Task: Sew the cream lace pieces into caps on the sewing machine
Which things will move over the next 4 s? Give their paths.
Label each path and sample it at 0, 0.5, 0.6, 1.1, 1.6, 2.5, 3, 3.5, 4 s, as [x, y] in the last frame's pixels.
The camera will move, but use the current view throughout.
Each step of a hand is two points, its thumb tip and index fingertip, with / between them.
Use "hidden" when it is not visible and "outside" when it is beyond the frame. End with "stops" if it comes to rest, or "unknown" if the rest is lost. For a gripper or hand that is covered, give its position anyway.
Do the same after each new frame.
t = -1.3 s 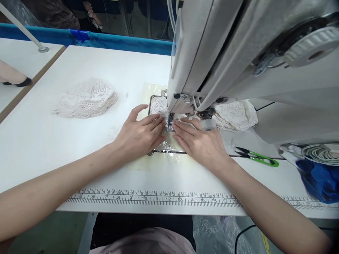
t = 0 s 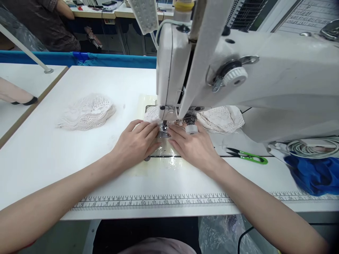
cream lace piece: [159, 116] [160, 138] [159, 141] [162, 146] [164, 146] [164, 144] [165, 138] [165, 141] [164, 137]
left hand: [161, 141]/[162, 131] [157, 141]/[161, 138] [156, 140]/[162, 137] [155, 139]/[165, 138] [158, 146]/[164, 138] [159, 146]/[164, 138] [161, 154]/[164, 148] [158, 154]/[167, 144] [158, 150]/[167, 140]
right hand: [171, 138]/[169, 133] [168, 144]/[165, 143] [166, 146]/[164, 142] [171, 142]/[170, 142] [170, 140]/[171, 136] [170, 141]/[169, 130] [167, 155]/[168, 143] [174, 146]/[169, 150] [173, 143]/[168, 145]

